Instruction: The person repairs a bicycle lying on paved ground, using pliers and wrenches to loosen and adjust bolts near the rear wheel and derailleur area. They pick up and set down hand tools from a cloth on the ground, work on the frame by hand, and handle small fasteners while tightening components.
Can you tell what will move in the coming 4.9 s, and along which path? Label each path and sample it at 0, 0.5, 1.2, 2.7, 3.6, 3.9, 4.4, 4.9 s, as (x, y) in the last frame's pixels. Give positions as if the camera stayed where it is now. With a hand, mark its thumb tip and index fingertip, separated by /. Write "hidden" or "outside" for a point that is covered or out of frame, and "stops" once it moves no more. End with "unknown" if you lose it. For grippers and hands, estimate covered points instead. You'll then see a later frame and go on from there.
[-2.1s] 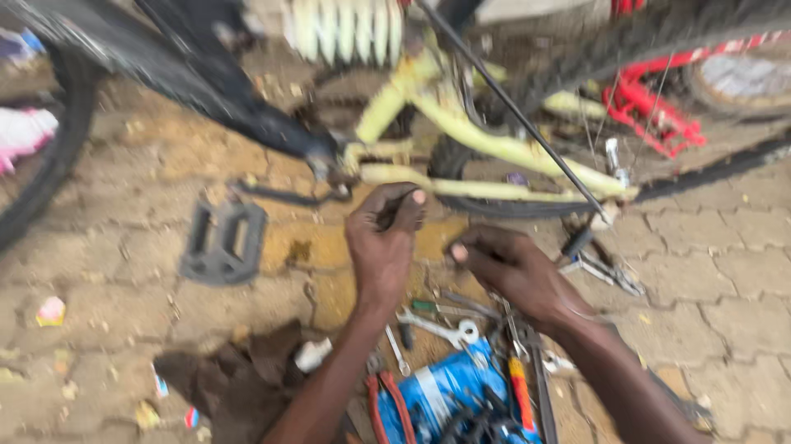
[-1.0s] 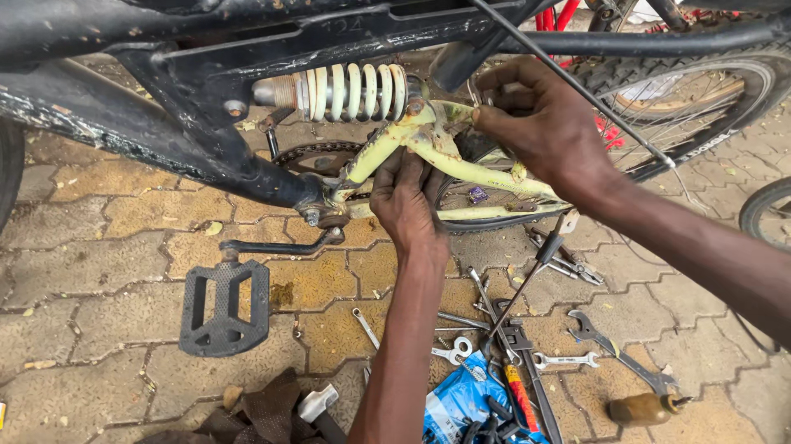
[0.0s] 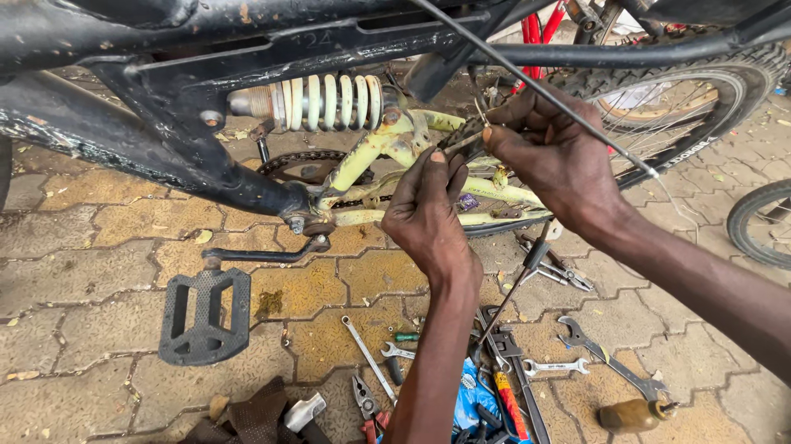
metal brake caliper: (482, 126) (475, 122) (460, 113) (467, 120) stops
left hand: (437, 159)/(435, 147) (453, 162)/(444, 140) (514, 169)/(440, 120) (407, 199)/(398, 187) (447, 242)/(444, 229) (452, 244)/(444, 229) (444, 246)/(438, 248) (450, 250)/(448, 240)
right hand: (490, 138)/(495, 128) (485, 132)/(491, 127) (466, 122)/(477, 117) (466, 269)/(454, 274) (462, 232)/(447, 227) (459, 235)/(455, 231) (460, 239)/(455, 235) (460, 243)/(453, 236)

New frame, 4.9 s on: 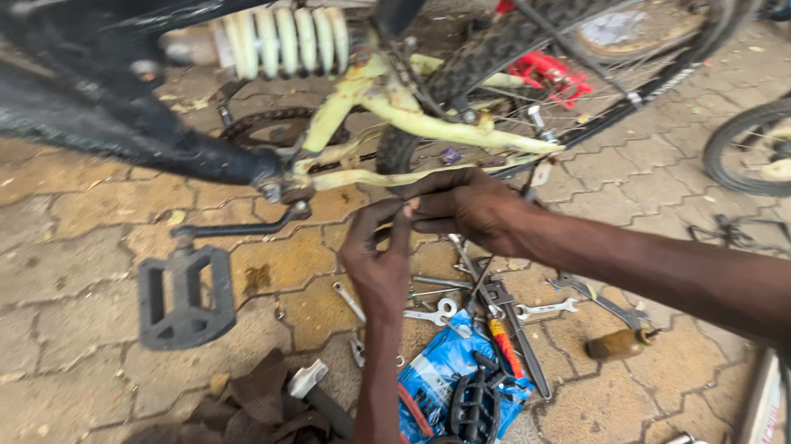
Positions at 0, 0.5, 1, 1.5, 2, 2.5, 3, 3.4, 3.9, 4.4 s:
metal brake caliper: (408, 76) (408, 76) (408, 76) (408, 76) (421, 63) (430, 65) (431, 64) (433, 62) (441, 57) (445, 58)
small metal nut: (405, 206) (414, 202) (401, 190) hidden hidden hidden hidden hidden hidden hidden
left hand: (406, 213)/(403, 203) (408, 209)/(408, 197) (400, 197)/(394, 182) (376, 129)/(369, 117) (380, 101)/(380, 90) (386, 98)/(403, 102) (386, 102)/(380, 87) (391, 103)/(383, 87) (392, 97)/(379, 80) (393, 81)/(393, 78)
right hand: (418, 205)/(411, 199) (421, 193)/(417, 191) (410, 186)/(410, 176) (439, 60)/(433, 34) (432, 65)/(427, 45) (439, 62)/(431, 43) (441, 63)/(432, 44) (443, 63)/(435, 44) (444, 54)/(437, 38) (445, 49)/(437, 35)

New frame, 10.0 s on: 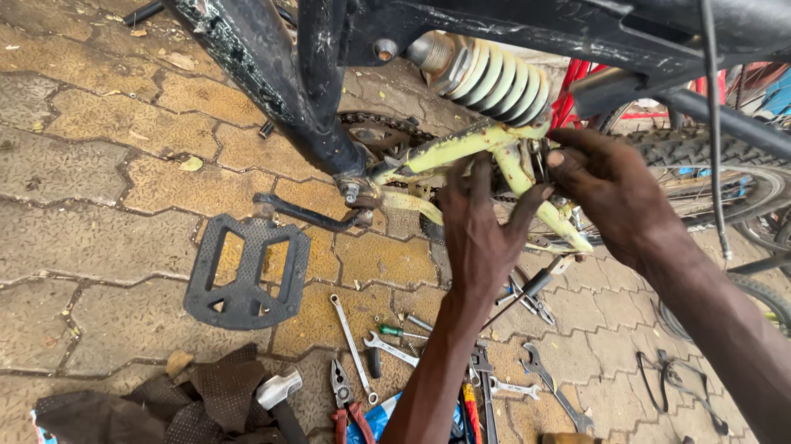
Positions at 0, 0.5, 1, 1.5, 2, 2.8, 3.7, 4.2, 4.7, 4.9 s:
left hand: (548, 190)/(488, 154) (547, 190)/(492, 163) (551, 191)/(493, 165) (483, 160)/(495, 167) (496, 157)/(501, 154) (501, 164)/(507, 150) (514, 171)/(496, 146) (504, 166)/(501, 147) (502, 162)/(499, 150) (506, 170)/(496, 152)

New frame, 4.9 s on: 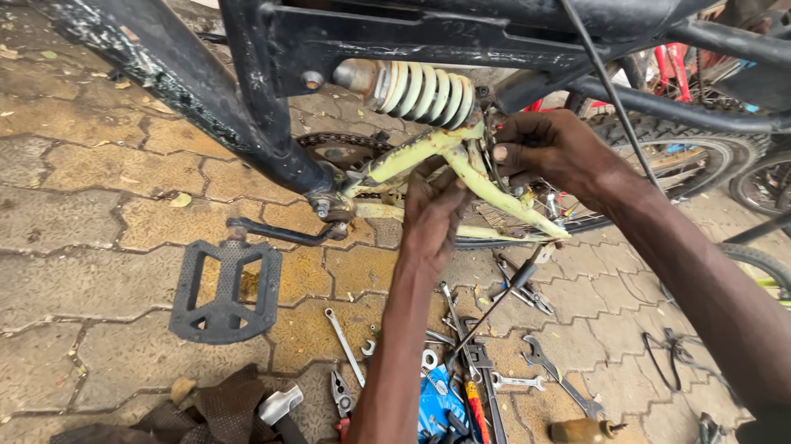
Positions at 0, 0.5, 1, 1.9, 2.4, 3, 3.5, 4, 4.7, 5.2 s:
left hand: (458, 170)/(450, 155) (463, 168)/(451, 151) (462, 171)/(447, 153) (462, 175)/(448, 153) (453, 166)/(448, 150) (463, 181)/(454, 156) (450, 166)/(450, 158) (443, 162)/(444, 151) (456, 160)/(450, 150) (454, 155)/(454, 148)

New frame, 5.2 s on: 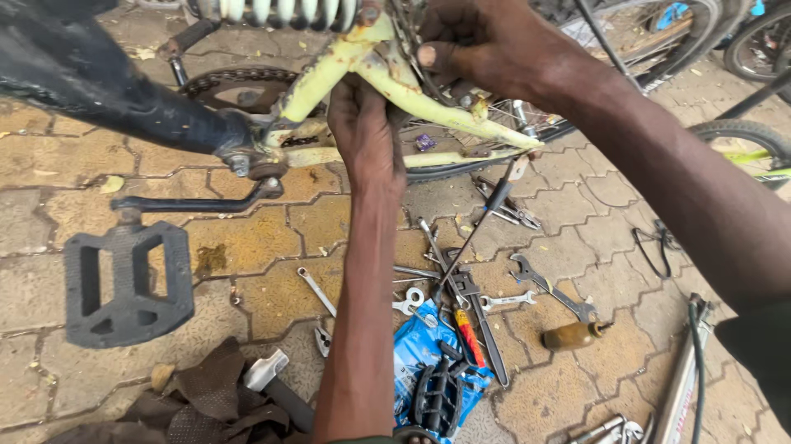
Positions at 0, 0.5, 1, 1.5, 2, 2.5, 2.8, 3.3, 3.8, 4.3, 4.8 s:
metal brake caliper: (410, 52) (415, 50) (419, 46) (420, 46) (426, 58) (425, 31) (426, 27) (423, 20) stops
left hand: (374, 75)/(374, 67) (370, 69)/(365, 59) (385, 69)/(381, 55) (382, 67)/(380, 56) (384, 76)/(378, 66) (384, 64)/(395, 61) (384, 64)/(394, 55) (386, 55)/(408, 67) (397, 72)/(404, 62) (396, 66)/(397, 66) (388, 62)/(395, 70)
right hand: (420, 59)/(423, 60) (426, 54)/(429, 53) (432, 50)/(432, 45) (433, 49)/(435, 44) (442, 52)/(442, 56) (442, 44)/(446, 43) (442, 46)/(436, 41) (433, 47)/(435, 45) (431, 45)/(433, 44) (431, 46)/(439, 47) (440, 29)/(433, 33)

